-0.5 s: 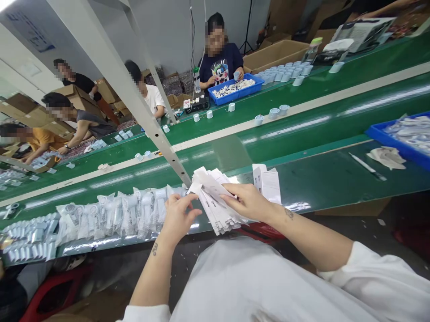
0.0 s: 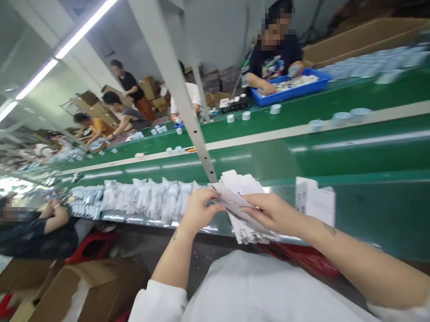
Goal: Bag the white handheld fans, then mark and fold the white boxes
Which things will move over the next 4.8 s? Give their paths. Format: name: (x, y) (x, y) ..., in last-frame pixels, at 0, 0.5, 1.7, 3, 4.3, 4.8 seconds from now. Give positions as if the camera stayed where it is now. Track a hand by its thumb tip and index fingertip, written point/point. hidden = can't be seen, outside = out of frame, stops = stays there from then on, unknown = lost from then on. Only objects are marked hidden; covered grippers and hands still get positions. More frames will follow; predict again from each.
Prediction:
white paper box: (234, 202) (232, 246) (221, 208) (260, 218) (394, 194) (395, 202)
left hand: (224, 208)/(222, 200) (217, 228)/(222, 231) (211, 208)/(202, 191) (254, 217)/(245, 200) (366, 252)/outside (371, 245)/(390, 239)

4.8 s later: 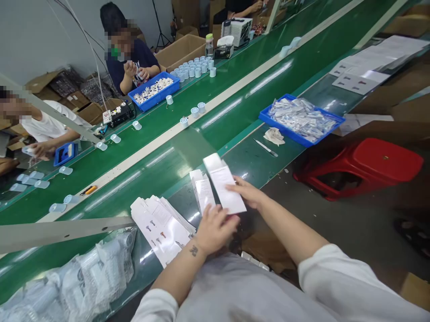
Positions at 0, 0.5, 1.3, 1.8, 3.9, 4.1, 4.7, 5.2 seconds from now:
white paper box: (225, 186) (201, 196) outside stops
white paper box: (158, 228) (158, 228) (134, 256) (91, 319) outside outside outside outside
right hand: (224, 189)/(225, 179) (206, 190)/(208, 184) (147, 253)/(144, 225) (131, 311)/(87, 283) outside unknown

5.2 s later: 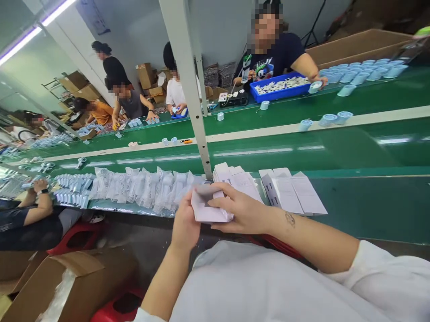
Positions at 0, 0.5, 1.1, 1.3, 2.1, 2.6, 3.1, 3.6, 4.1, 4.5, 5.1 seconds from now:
white paper box: (210, 205) (212, 202) (221, 205) (223, 206) (258, 216) (297, 214) (359, 191) (400, 203) (375, 194) (338, 193) (337, 190)
white paper box: hidden hidden hidden hidden hidden hidden hidden (262, 179) (262, 179) (255, 179) (230, 173)
left hand: (196, 203)/(195, 191) (205, 192)/(199, 183) (219, 202)/(216, 184) (224, 204)/(218, 188) (258, 213)/(253, 193) (294, 195)/(289, 186) (334, 220)/(336, 215) (299, 205)/(290, 212) (405, 213)/(352, 186) (253, 205)/(246, 200) (205, 202)/(194, 187)
right hand: (217, 228)/(208, 208) (218, 216)/(207, 187) (229, 223)/(219, 196) (231, 223)/(223, 187) (273, 237)/(262, 193) (299, 230)/(313, 195) (325, 214)/(359, 186) (370, 216)/outside (411, 222)/(418, 198) (344, 194)/(342, 193) (241, 205)/(238, 197)

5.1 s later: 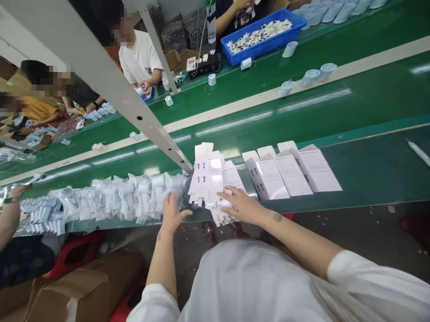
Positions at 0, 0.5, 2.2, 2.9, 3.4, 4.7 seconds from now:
white paper box: hidden hidden hidden (219, 187) (214, 204) (203, 214)
white paper box: (207, 177) (197, 182) (203, 177) stops
left hand: (188, 207)/(174, 193) (173, 201)/(170, 197) (178, 196)/(170, 188) (201, 212)/(207, 200) (198, 215)/(202, 201) (190, 212)/(186, 212)
right hand: (225, 206)/(221, 195) (205, 200)/(206, 196) (196, 180)/(204, 170) (228, 176)/(242, 165) (212, 223)/(210, 179) (204, 224)/(210, 220)

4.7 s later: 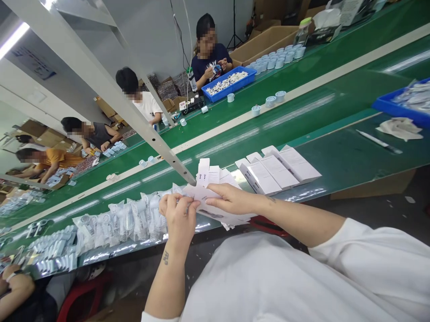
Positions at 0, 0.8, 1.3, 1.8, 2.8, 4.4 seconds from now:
white paper box: (205, 199) (184, 208) (180, 232) (177, 225) (179, 250) (194, 221)
left hand: (195, 200)/(192, 201) (176, 207)/(175, 208) (171, 246)/(167, 243) (182, 228)/(174, 223) (146, 277)/(147, 227) (195, 219)/(188, 202)
right hand: (205, 201)/(210, 202) (189, 212)/(198, 213) (188, 230)/(198, 226) (188, 233)/(194, 230) (198, 258)/(172, 242) (206, 238)/(192, 202)

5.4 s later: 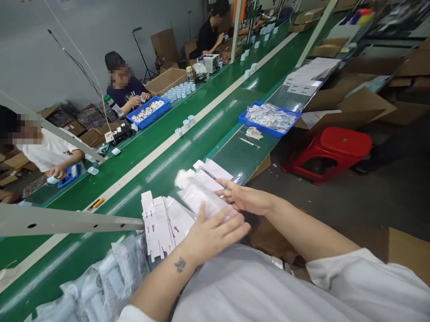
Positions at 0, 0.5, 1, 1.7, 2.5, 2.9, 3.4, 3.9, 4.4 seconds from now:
white paper box: (205, 201) (218, 178) (225, 164) (225, 168) stops
white paper box: (157, 225) (157, 225) (158, 226) (163, 224) (160, 259) (158, 249) (155, 257) (151, 263) (150, 245)
left hand: (225, 232)/(250, 229) (236, 211)/(248, 202) (179, 252)/(163, 238) (179, 264)/(169, 242) (146, 273)/(150, 267) (148, 273)/(146, 267) (147, 262)/(149, 270) outside (156, 264)/(144, 256)

